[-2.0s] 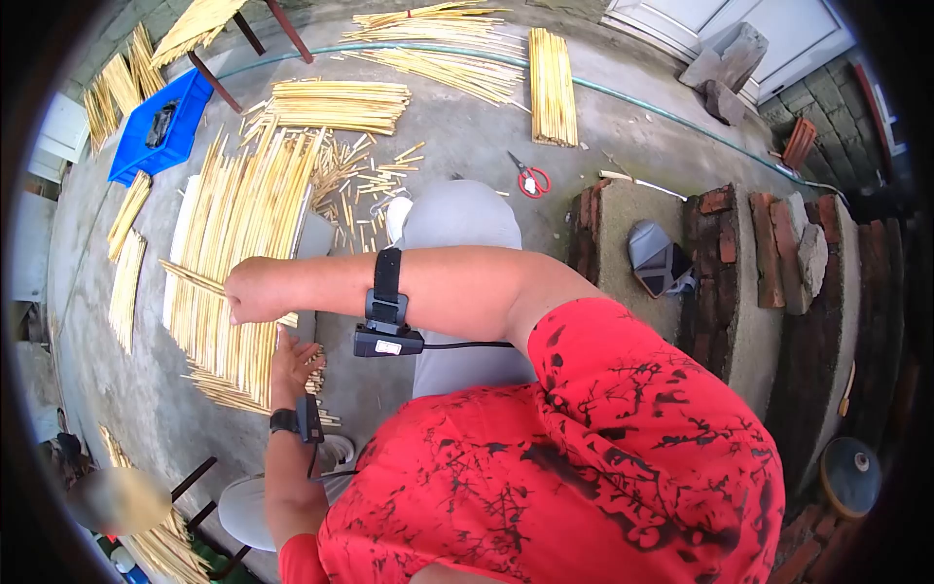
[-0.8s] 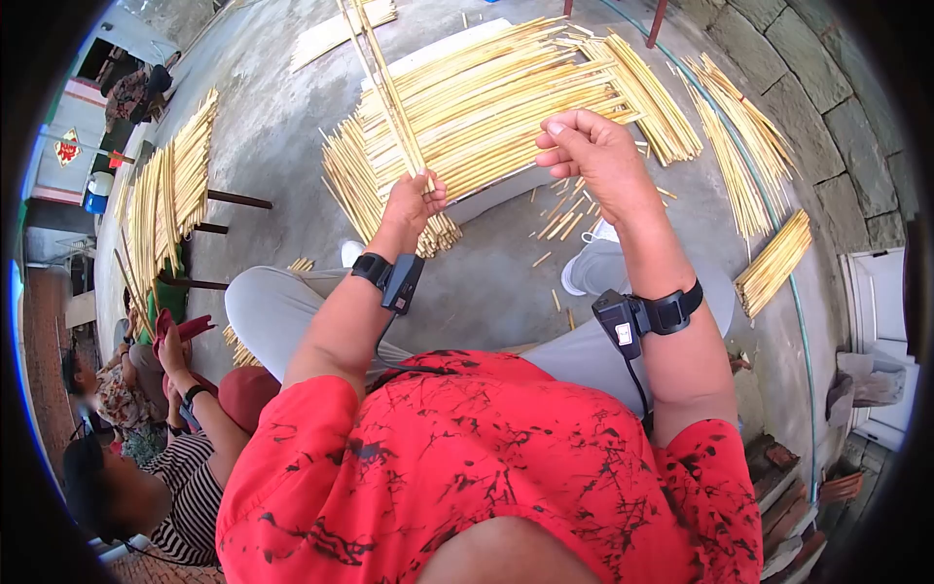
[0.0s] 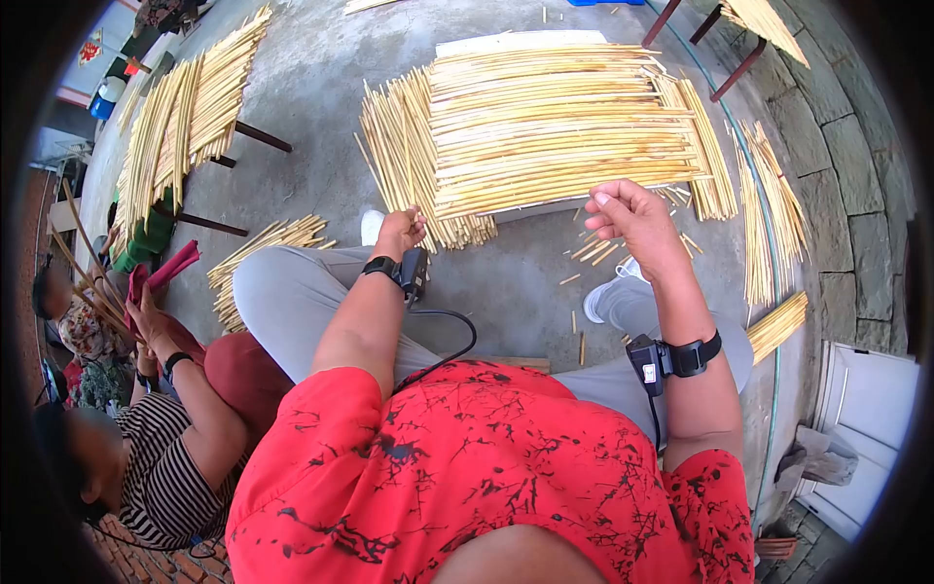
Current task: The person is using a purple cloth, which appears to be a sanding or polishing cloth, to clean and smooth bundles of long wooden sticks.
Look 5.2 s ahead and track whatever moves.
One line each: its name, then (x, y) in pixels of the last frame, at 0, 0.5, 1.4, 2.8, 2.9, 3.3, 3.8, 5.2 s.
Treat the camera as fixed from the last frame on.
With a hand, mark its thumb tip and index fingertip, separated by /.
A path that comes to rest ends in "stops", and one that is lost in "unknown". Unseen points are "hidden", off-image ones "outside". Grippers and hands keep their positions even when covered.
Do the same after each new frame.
purple cloth: hidden hidden hidden (621, 498) (623, 498) (633, 500) (644, 501) (624, 129)
left hand: (411, 204)/(418, 204) (422, 210)/(424, 208) (422, 209)/(419, 210) (485, 209)/(507, 176) (486, 205)/(504, 174) (496, 203)/(504, 177) (503, 209)/(505, 185) (438, 197)/(432, 186)
right hand: (600, 191)/(590, 191) (593, 196)/(585, 197) (577, 212)/(575, 217) (702, 407)/(696, 407) (668, 426)/(664, 428) (635, 487)/(651, 491) (654, 493)/(667, 485) (606, 151)/(627, 144)

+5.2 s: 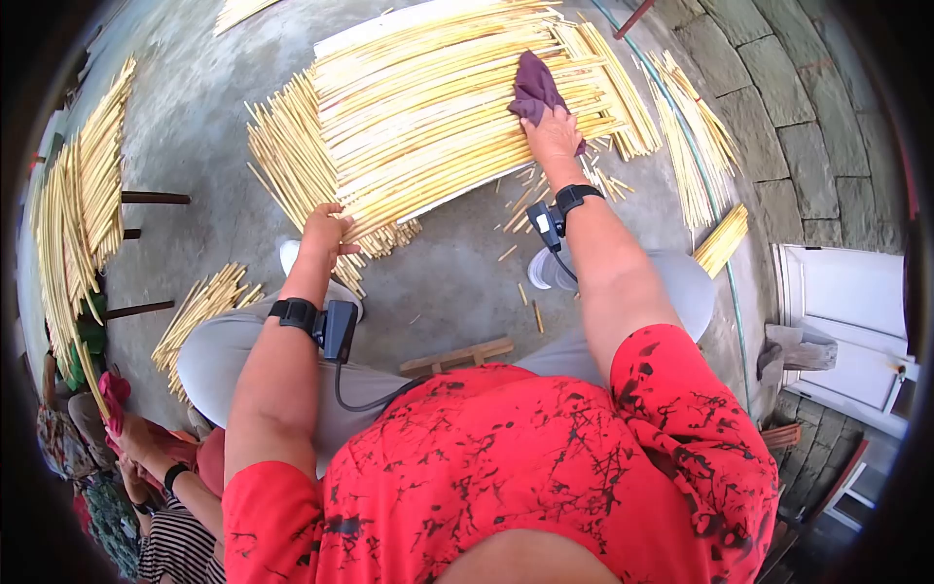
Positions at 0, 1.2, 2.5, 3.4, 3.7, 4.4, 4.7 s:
purple cloth: (539, 93) (514, 98) (557, 93) (528, 99) (519, 102) (545, 64) (430, 81)
left hand: (351, 215)/(342, 204) (386, 186)/(368, 139) (446, 136)/(427, 107) stops
right hand: (521, 118)/(542, 106) (477, 125)/(497, 100) (545, 115)/(551, 103) (508, 119)/(510, 114) (509, 111)/(515, 102) (525, 70)/(541, 63) (404, 105)/(415, 82)

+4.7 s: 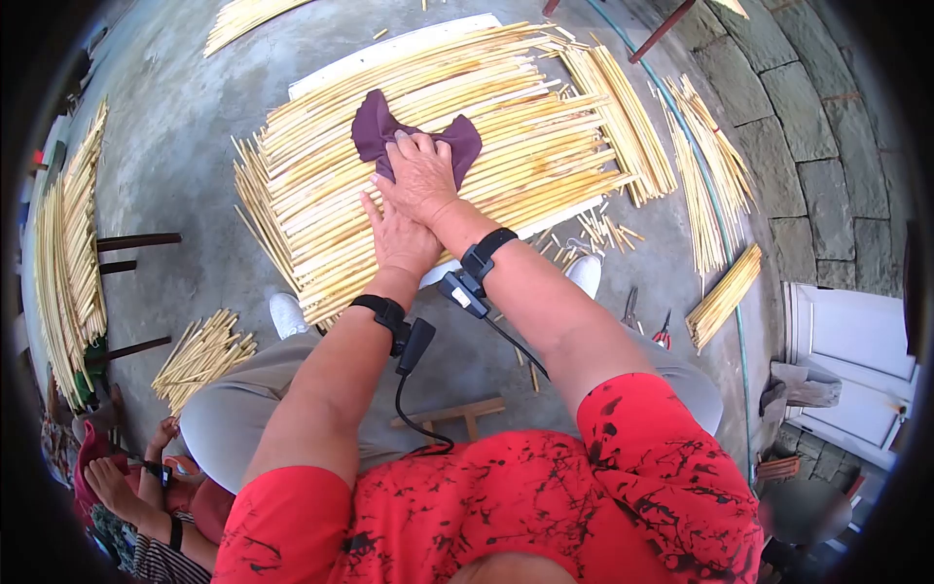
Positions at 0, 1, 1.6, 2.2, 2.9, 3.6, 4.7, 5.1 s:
purple cloth: (413, 139) (531, 116) (572, 137) (551, 153) (567, 174) (522, 238) (425, 166) (393, 163)
large bundle of long wooden sticks: (430, 158) (425, 164) (427, 172) (428, 177) (431, 185) (435, 174) stops
right hand: (384, 169)/(398, 137) (507, 128)/(525, 101) (543, 155)/(563, 129) (537, 174)/(552, 144) (553, 194)/(564, 178) (534, 202)/(524, 200) (514, 137)/(523, 118) (483, 130)/(506, 102)

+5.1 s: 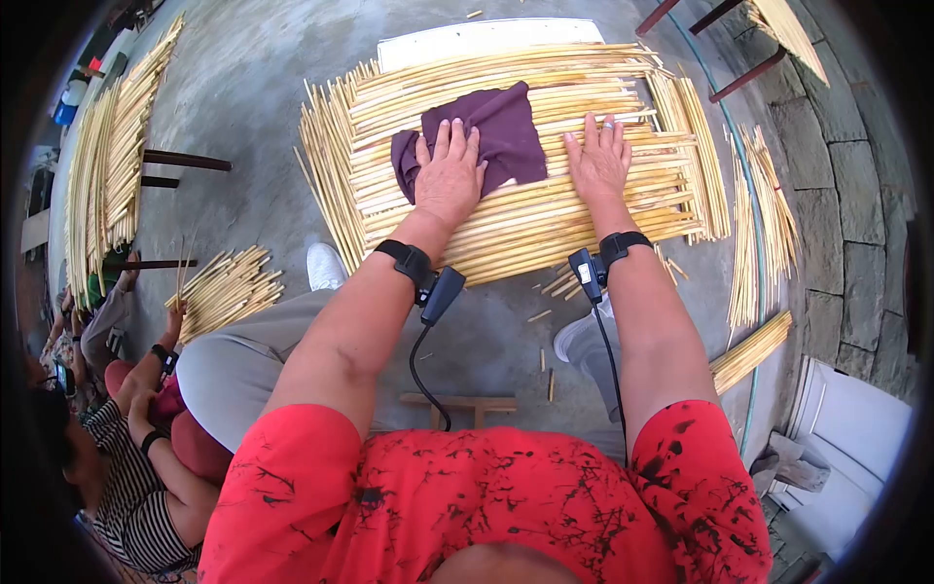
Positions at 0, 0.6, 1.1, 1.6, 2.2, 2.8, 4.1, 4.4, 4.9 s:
purple cloth: (473, 140) (517, 108) (503, 91) (430, 66) (518, 81) (403, 70) (489, 161) (431, 106) (425, 127)
left hand: (482, 159)/(473, 125) (530, 135)/(528, 99) (534, 126)/(528, 95) (455, 79)/(448, 51) (542, 109)/(546, 81) (420, 82)/(412, 55) (507, 209)/(514, 169) (443, 126)/(439, 92) unknown

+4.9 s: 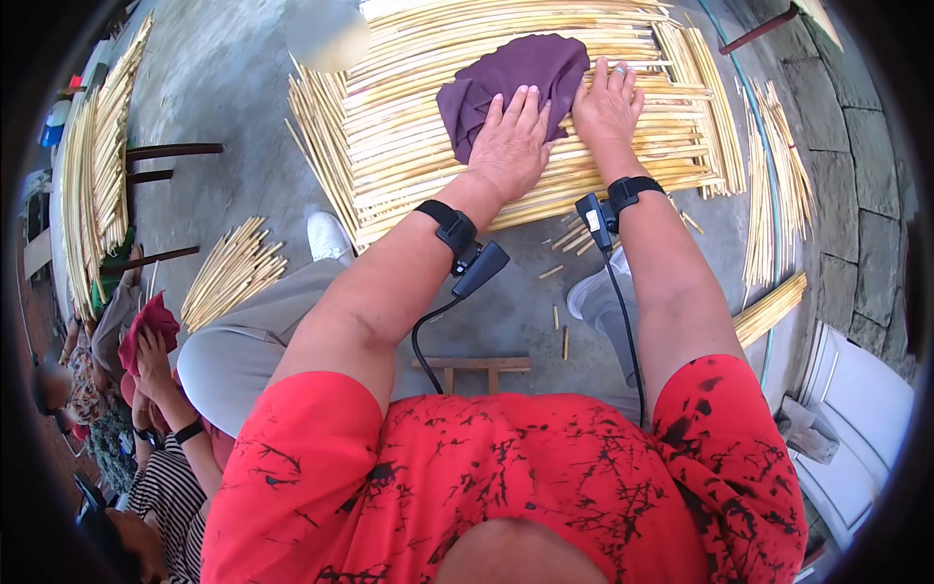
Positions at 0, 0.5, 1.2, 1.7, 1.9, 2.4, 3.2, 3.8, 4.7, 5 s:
purple cloth: (416, 83) (411, 108) (462, 123) (463, 116) (460, 138) (504, 123) (564, 146) (796, 252) (795, 252) (788, 247)

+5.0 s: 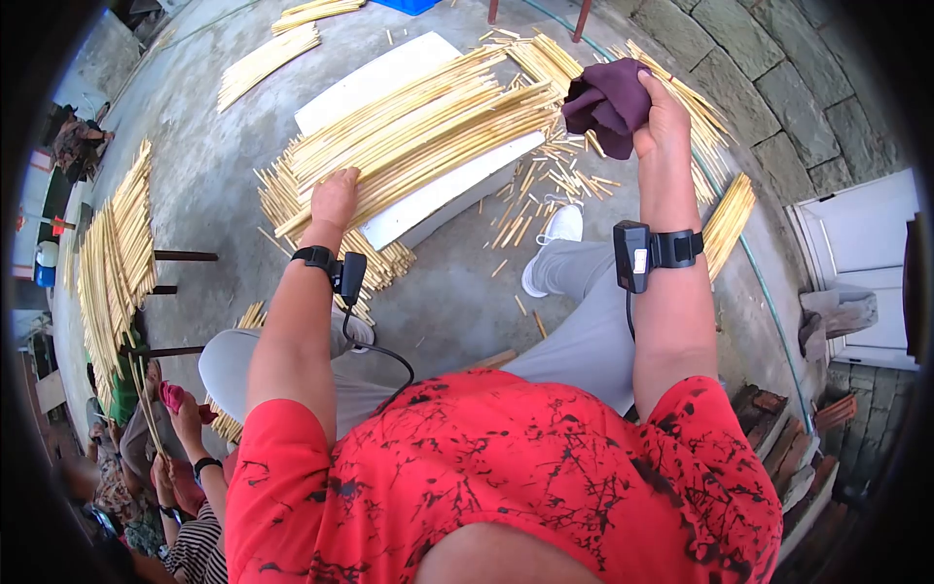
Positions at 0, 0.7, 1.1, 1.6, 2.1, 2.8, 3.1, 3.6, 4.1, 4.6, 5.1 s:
purple cloth: (606, 105) (611, 97) (613, 106) (561, 36) (404, 108) (388, 114) (393, 111) (415, 93) (476, 69) (413, 96) (395, 114)
large bundle of long wooden sticks: (409, 149) (413, 138) (418, 147) (419, 144) (412, 159) (426, 161) (426, 162) (425, 160) (422, 164) (428, 162) (430, 159)
left hand: (361, 183)/(353, 176) (386, 204)/(373, 170) (394, 218)/(379, 187) (403, 201)/(376, 182) (387, 185)/(373, 180) (358, 144)/(336, 123) stops
right hand: (640, 68)/(636, 66) (645, 70)/(640, 68) (644, 78)/(641, 83) outside (410, 93)/(417, 77) (364, 145)/(362, 124) (370, 136)/(367, 116) (405, 102)/(406, 88) (448, 78)/(450, 63) (394, 117)/(390, 99) (371, 140)/(367, 121)

